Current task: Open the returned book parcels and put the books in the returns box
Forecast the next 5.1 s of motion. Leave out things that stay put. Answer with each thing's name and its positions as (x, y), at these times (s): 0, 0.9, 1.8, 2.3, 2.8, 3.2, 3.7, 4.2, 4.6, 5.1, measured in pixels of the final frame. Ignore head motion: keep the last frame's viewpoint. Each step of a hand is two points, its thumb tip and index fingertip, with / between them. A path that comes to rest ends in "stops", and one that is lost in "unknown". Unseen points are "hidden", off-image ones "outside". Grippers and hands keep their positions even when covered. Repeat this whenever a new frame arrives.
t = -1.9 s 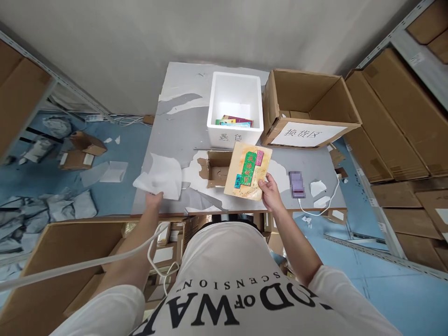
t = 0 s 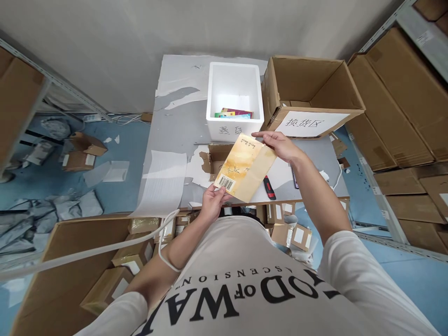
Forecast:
small taped cardboard parcel: (220, 159) (220, 159) (220, 159) (220, 159) (220, 159) (231, 160) (234, 161) (232, 168) (235, 175) (234, 175)
yellow book with green title panel: (245, 168) (255, 170) (244, 168) (241, 149) (239, 110) (236, 115) stops
left hand: (226, 187)/(224, 183) (232, 187)/(227, 179) (238, 194)/(239, 198) (238, 185)/(241, 185) (210, 190)/(209, 191) (213, 187)/(212, 181) (217, 182)/(212, 173) (217, 194)/(214, 184) (214, 179)/(212, 182) (220, 181)/(216, 180)
right hand: (261, 135)/(252, 138) (260, 147)/(252, 138) (252, 142)/(253, 149) (251, 119)/(252, 130) (242, 103)/(244, 107) (266, 134)/(265, 130) (253, 174)/(253, 173) (254, 188)/(253, 182) (254, 178)/(256, 183) (265, 189)/(269, 182)

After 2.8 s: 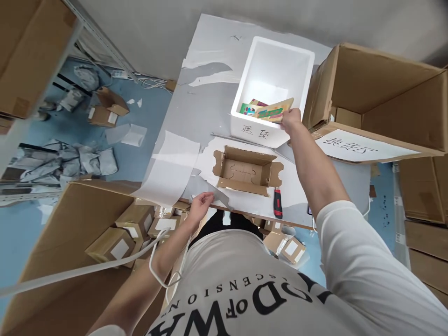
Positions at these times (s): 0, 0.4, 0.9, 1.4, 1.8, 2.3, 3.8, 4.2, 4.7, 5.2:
small taped cardboard parcel: (246, 171) (246, 170) (250, 175) (245, 178) (246, 190) (245, 190) (241, 186) (242, 186) (245, 188) (246, 186)
red and black utility knife: (278, 203) (278, 203) (278, 203) (278, 203) (278, 203) (278, 197) (246, 186) (248, 188) (284, 200) (302, 195)
left hand: (215, 196)/(214, 195) (219, 188)/(220, 180) (224, 187)/(222, 175) (222, 197)/(221, 184) (222, 185)/(220, 185) (228, 188)/(224, 185) (233, 199)/(234, 188) stops
right hand: (279, 103)/(279, 107) (297, 150)/(297, 143) (265, 190)/(266, 187) (262, 202)/(263, 194) (266, 195)/(266, 200) (273, 206)/(281, 199) (251, 193)/(237, 185) (256, 196)/(241, 187) (301, 209)/(278, 197) (315, 215)/(307, 198)

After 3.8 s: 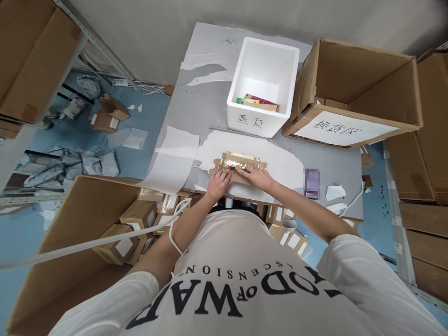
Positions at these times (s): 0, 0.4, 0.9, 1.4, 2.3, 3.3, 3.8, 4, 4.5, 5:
small taped cardboard parcel: (239, 168) (240, 169) (243, 172) (244, 170) (243, 173) (294, 257) (326, 309) (317, 317) (294, 255) (295, 237)
white foam wrapping sheet: (172, 160) (172, 160) (172, 160) (172, 160) (172, 160) hidden hidden (294, 243) (288, 224) (301, 226)
red and black utility knife: (244, 170) (245, 171) (279, 180) (296, 176) (287, 176) (286, 180) stops
left hand: (233, 182)/(233, 174) (233, 181)/(233, 174) (234, 182)/(233, 175) (233, 182)/(233, 174) (210, 182)/(206, 169) unknown
right hand: (249, 175)/(235, 169) (253, 177)/(239, 170) (295, 185)/(273, 177) (309, 191)/(300, 176) (285, 183)/(291, 177) unknown

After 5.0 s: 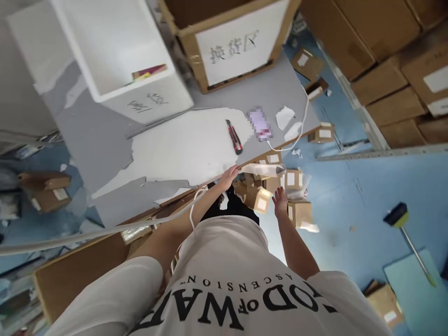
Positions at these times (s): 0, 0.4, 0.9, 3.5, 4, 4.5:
small cardboard parcel with white labels: hidden hidden hidden (136, 283) (116, 300) (153, 209)
left hand: (236, 169)/(237, 165) (154, 198)/(154, 185) (112, 295)/(112, 281) (130, 324)/(137, 297) outside/(107, 315) (121, 239)/(133, 221)
right hand: (283, 190)/(281, 185) (231, 157)/(230, 146) (144, 196)/(143, 181) unknown

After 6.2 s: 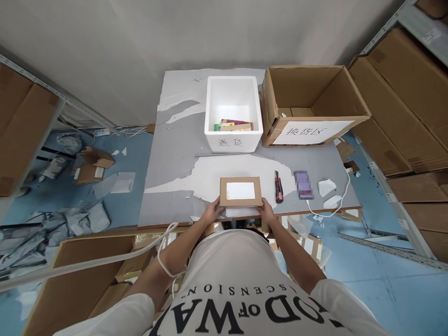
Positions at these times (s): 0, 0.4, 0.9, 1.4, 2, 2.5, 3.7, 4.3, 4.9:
left hand: (225, 208)/(224, 196) (218, 198)/(219, 200) (221, 195)/(221, 203) (224, 212)/(220, 200) (225, 200)/(222, 196) (218, 200)/(218, 197) (221, 190)/(219, 201) (224, 205)/(222, 198) (220, 198)/(220, 195)
right hand: (256, 207)/(256, 199) (259, 199)/(259, 199) (259, 199)/(260, 202) (257, 210)/(258, 200) (257, 195)/(260, 200) unknown

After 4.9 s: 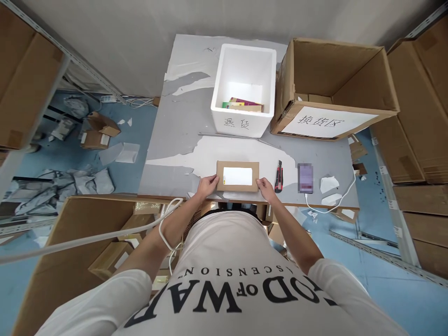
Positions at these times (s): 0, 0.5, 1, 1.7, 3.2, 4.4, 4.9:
red and black utility knife: (279, 176) (279, 176) (279, 176) (279, 176) (235, 170) (272, 174) (274, 179)
left hand: (219, 178)/(219, 177) (219, 178)/(217, 174) (221, 189)/(220, 183) (220, 170)/(219, 176) (227, 187)/(236, 182) (226, 184)/(236, 181) (234, 184)/(238, 171)
right hand: (257, 180)/(259, 185) (258, 179)/(258, 184) (252, 191)/(256, 188) (258, 175)/(259, 179) (240, 176)/(228, 169) (288, 178)/(266, 172) (274, 185)/(277, 173)

